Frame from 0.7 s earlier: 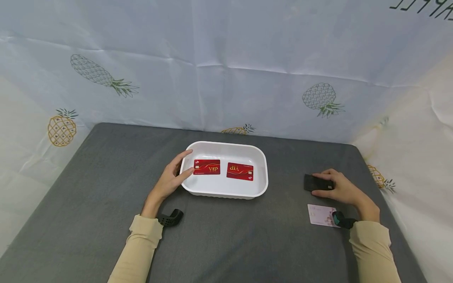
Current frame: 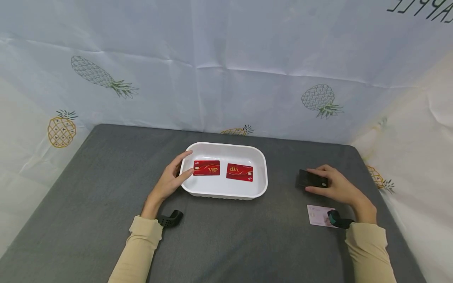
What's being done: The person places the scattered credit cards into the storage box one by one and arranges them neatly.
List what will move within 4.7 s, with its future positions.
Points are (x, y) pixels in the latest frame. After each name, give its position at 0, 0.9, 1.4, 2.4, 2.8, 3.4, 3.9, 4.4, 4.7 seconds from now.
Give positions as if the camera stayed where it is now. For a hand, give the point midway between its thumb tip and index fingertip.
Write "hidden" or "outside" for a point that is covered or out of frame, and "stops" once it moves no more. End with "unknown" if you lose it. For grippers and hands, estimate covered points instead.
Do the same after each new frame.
black credit card: (314, 180) (295, 174) (282, 171) (260, 168) (250, 170) (224, 181) (212, 183) (207, 184) (205, 184)
right hand: (310, 182) (290, 177) (278, 174) (255, 170) (245, 172) (217, 183) (207, 185) (203, 186) (201, 186)

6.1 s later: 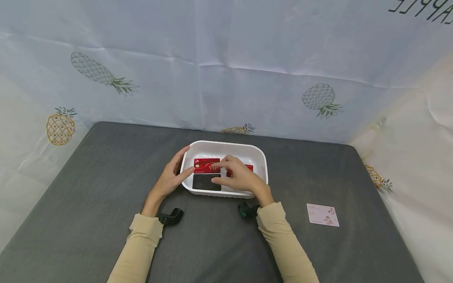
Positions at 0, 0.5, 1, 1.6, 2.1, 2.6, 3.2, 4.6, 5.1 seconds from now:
right hand: (211, 175) (225, 174) (233, 176) (244, 177) (259, 180) (281, 191) (310, 205) (316, 215) (315, 214)

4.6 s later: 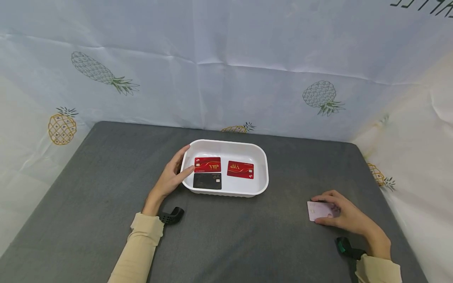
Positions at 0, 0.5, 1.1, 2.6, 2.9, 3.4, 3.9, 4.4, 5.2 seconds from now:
pink credit card: (323, 211) (323, 208) (317, 198) (284, 179) (274, 175) (257, 172) (238, 170) (235, 175) (235, 182)
right hand: (317, 214) (316, 213) (311, 201) (277, 182) (268, 179) (250, 176) (230, 175) (228, 179) (230, 185)

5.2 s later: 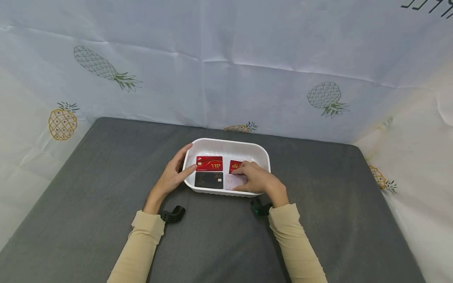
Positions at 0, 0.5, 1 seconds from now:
right hand: (233, 185) (231, 173) (234, 164)

